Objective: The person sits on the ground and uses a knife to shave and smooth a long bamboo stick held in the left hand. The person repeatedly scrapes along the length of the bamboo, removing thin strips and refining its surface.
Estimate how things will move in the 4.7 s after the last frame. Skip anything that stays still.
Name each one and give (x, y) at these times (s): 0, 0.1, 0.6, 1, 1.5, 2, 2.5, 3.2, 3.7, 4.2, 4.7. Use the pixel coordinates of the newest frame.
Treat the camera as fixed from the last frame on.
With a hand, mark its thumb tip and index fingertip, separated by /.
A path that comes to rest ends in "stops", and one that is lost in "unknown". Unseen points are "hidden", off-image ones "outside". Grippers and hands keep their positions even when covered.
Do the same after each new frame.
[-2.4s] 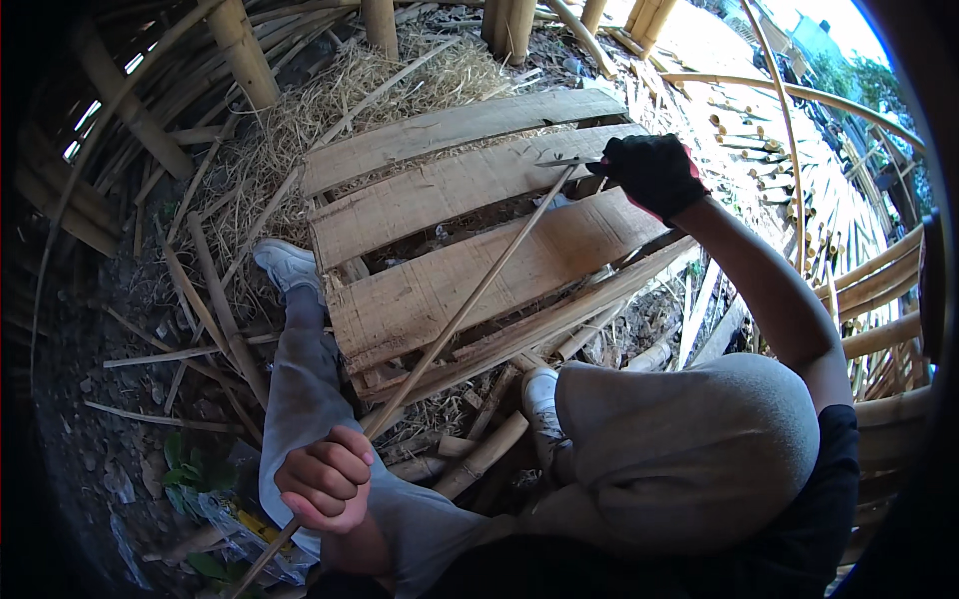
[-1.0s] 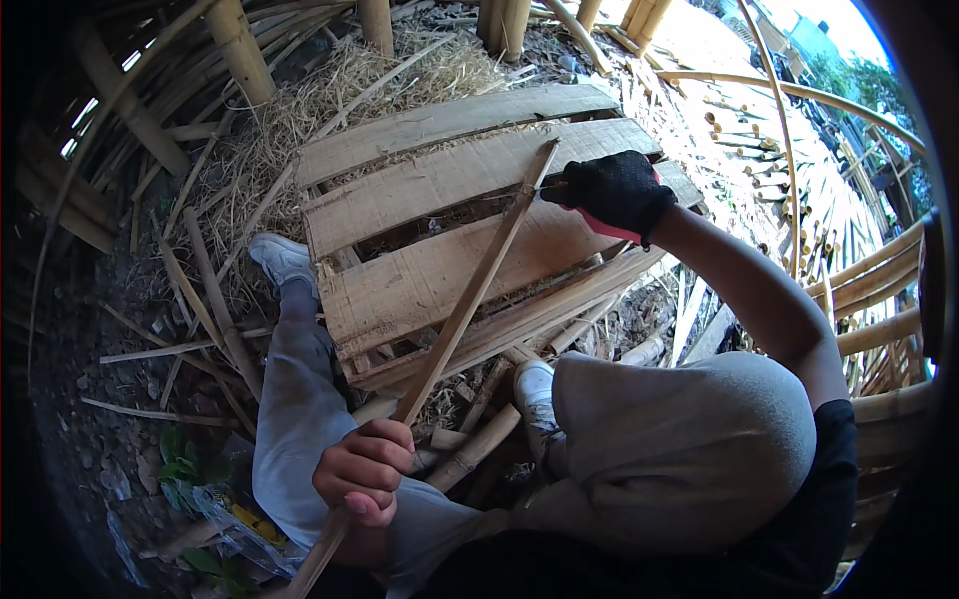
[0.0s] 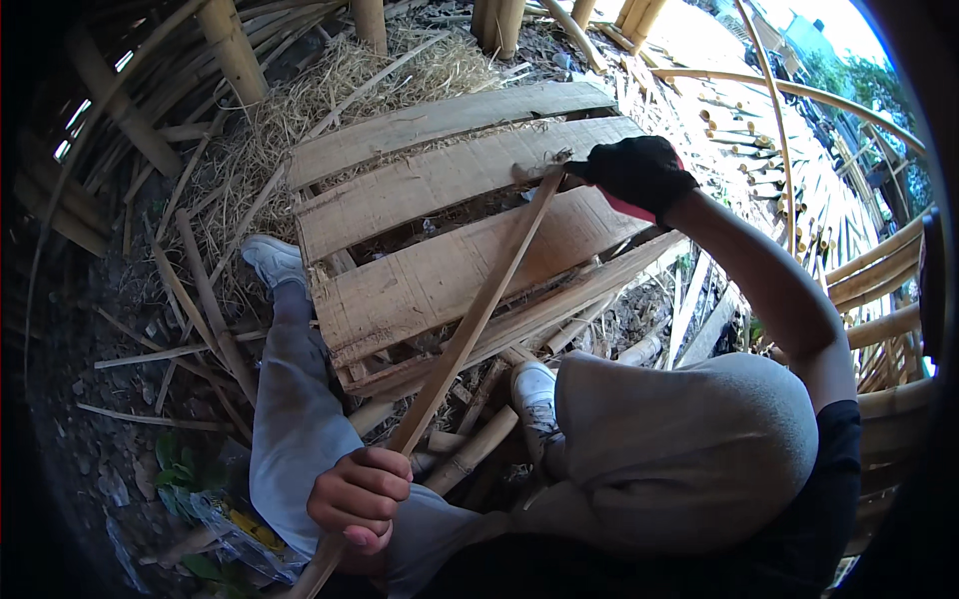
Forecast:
long thin bamboo strip: (441, 377) (470, 352) (447, 362) (449, 356) (453, 351) (452, 352) (455, 350) (449, 356) (452, 352) (454, 348) (439, 355)
knife with pink handle: (569, 166) (601, 155) (566, 135) (565, 133) (561, 82) (564, 46) (566, 119) (535, 119) (582, 60) (644, 91) (499, 211)
left hand: (367, 512)/(387, 496) (381, 494)/(396, 483) (366, 506)/(383, 491) (364, 504)/(383, 491) (366, 504)/(383, 493) (367, 502)/(384, 491) (371, 495)/(387, 486) (367, 501)/(384, 490) (370, 495)/(385, 484) (366, 493)/(386, 483) (349, 476)/(384, 470)
right hand: (606, 196)/(613, 195) (626, 165)/(621, 160) (562, 153)/(581, 156) (561, 150)/(577, 144) (558, 110)/(558, 110) (555, 64)/(561, 69) (581, 119)/(586, 118) (534, 125)/(521, 105) (587, 78)/(581, 69) (656, 98)/(651, 90) (513, 235)/(524, 222)

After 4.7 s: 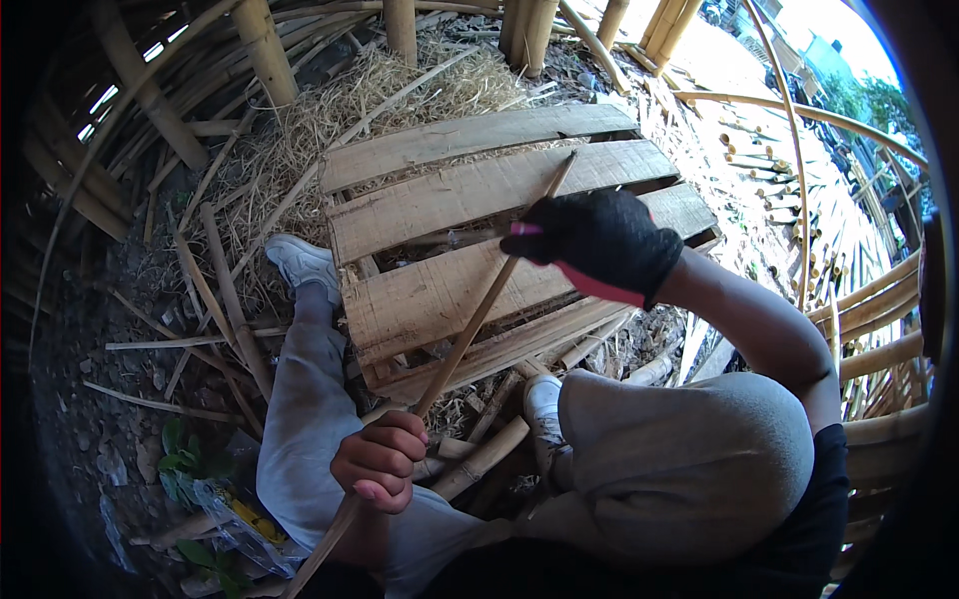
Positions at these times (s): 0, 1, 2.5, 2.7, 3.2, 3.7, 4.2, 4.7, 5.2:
long thin bamboo strip: (447, 371) (396, 392) (401, 399) (405, 393) (403, 392) (403, 388) (416, 387) (416, 393) (420, 402)
knife with pink handle: (506, 229) (425, 366) (510, 199) (475, 297) (535, 171) (485, 275) (562, 138) (461, 355) (517, 218)
left hand: (358, 492)/(389, 486) (344, 515)/(368, 496) (349, 503)/(367, 495) (352, 508)/(373, 493) (348, 498)/(374, 490) (345, 497)/(368, 490) (353, 486)/(378, 483) (352, 507)/(380, 498) (364, 513)/(387, 500)
right hand: (521, 253)/(530, 240) (450, 384)/(460, 351) (516, 205)/(528, 200) (501, 300)/(516, 279) (546, 184)/(547, 175) (507, 272)/(523, 251) (564, 148)/(586, 143) (491, 368)/(513, 345) (538, 233)/(528, 226)

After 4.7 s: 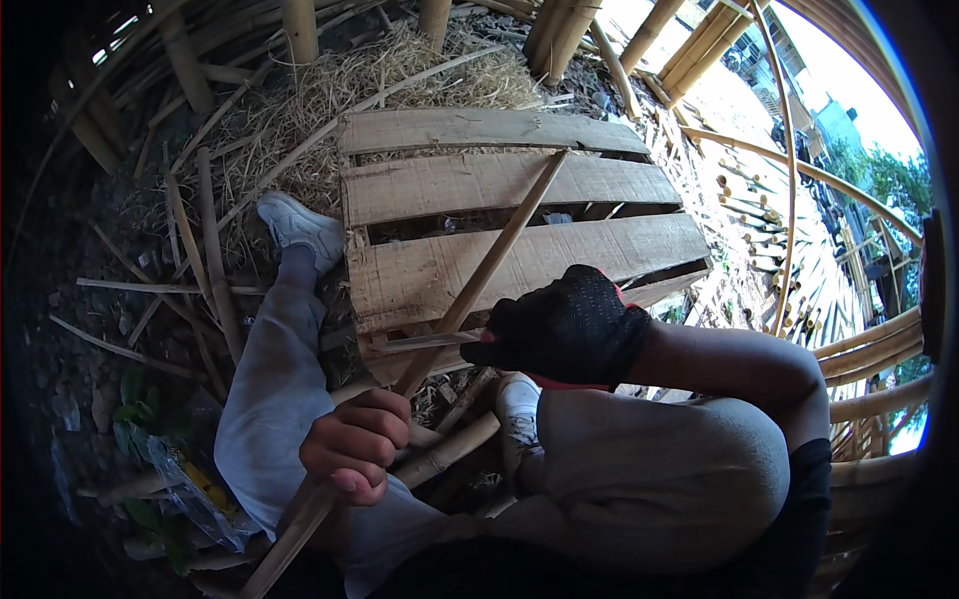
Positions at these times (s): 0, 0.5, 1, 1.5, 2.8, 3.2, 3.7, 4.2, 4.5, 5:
long thin bamboo strip: (420, 367) (422, 376) (419, 372) (390, 365) (385, 366) (405, 363) (437, 380) (478, 375) (503, 352) (466, 361)
knife with pink handle: (462, 337) (531, 215) (476, 317) (455, 299) (458, 255) (426, 353) (454, 350) (497, 292) (554, 247) (503, 236)
left hand: (344, 480)/(361, 475) (355, 487)/(369, 477) (323, 450)/(363, 470) (309, 415)/(349, 442) (297, 415)/(337, 448) (315, 445)/(356, 457) (419, 429)/(371, 366) (445, 471)/(388, 424) (453, 495)/(430, 445) (334, 542)/(375, 509)
right hand: (492, 353)/(513, 335) (549, 232)/(539, 225) (505, 325)/(495, 313) (481, 320)/(504, 301) (479, 279)/(490, 268) (454, 362)/(473, 327) (465, 360)/(463, 320) (503, 336)/(502, 311) (548, 284)/(549, 271) (506, 271)/(510, 256)

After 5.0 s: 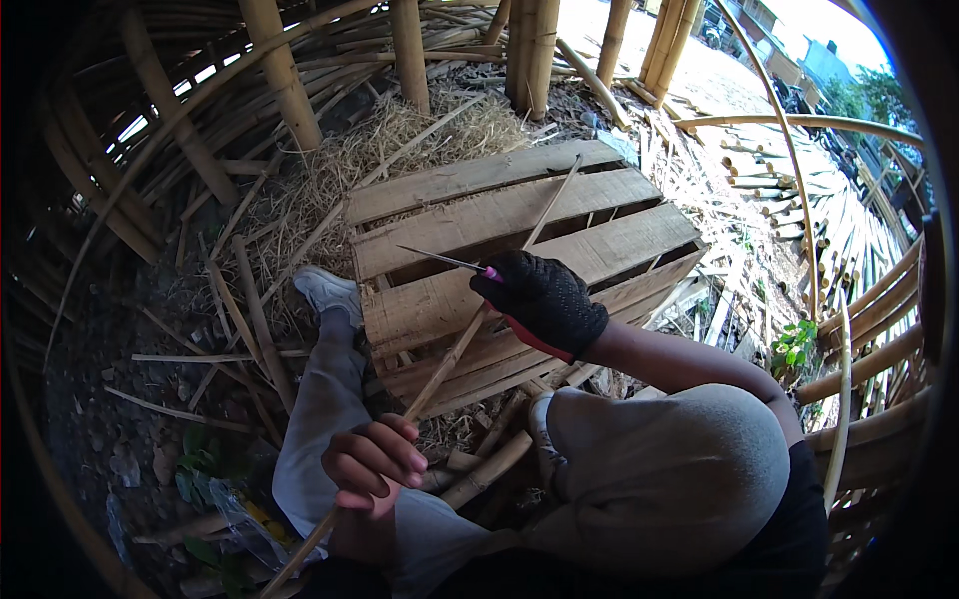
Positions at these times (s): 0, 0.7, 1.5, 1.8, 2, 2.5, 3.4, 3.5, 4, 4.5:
long thin bamboo strip: (447, 367) (429, 362) (422, 366) (428, 358) (425, 364) (429, 369) stops
knife with pink handle: (474, 267) (472, 192) (508, 146) (560, 120) (531, 151) (470, 341) (486, 315) (483, 311) (484, 327) (497, 270)
left hand: (341, 509)/(382, 492) (347, 480)/(369, 483) (340, 472)/(371, 481) (344, 475)/(372, 481) (348, 478)/(376, 483) (348, 460)/(387, 478) (369, 465)/(392, 474) (366, 459)/(390, 472) (365, 476)/(385, 482) (369, 477)/(385, 485)
right hand: (481, 294)/(485, 281) (510, 199)/(473, 179) (543, 143)/(510, 137) (569, 130)/(558, 122) (545, 157)/(545, 150) (504, 347)/(495, 333) (498, 320)/(520, 303) (492, 319)/(518, 303) (511, 315)/(505, 308) (511, 289)/(514, 283)

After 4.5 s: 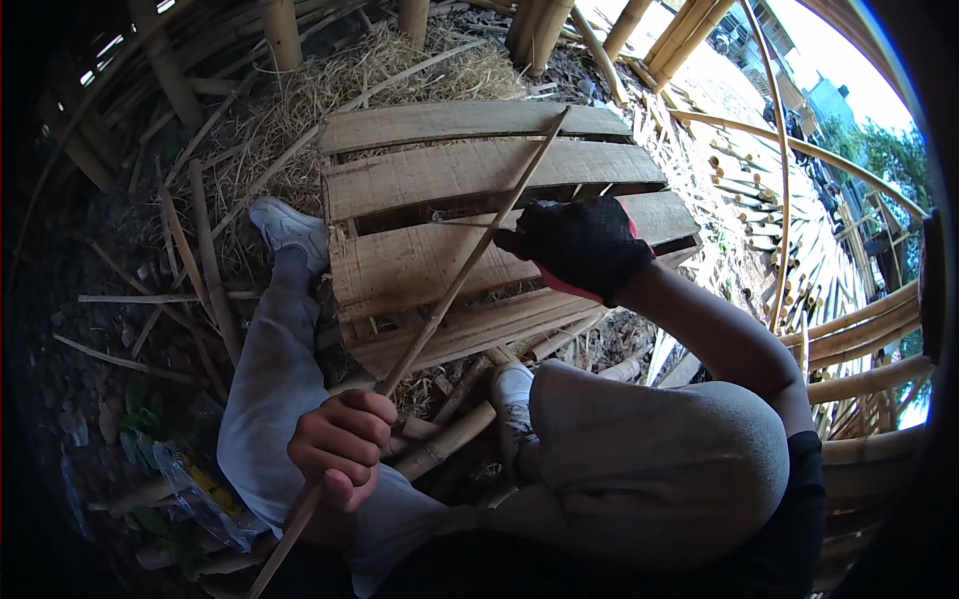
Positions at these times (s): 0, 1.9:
knife with pink handle: (498, 228) (475, 220)
left hand: (345, 484)/(355, 476) (286, 490)/(325, 495)
right hand: (512, 253)/(513, 246) (491, 234)/(491, 223)

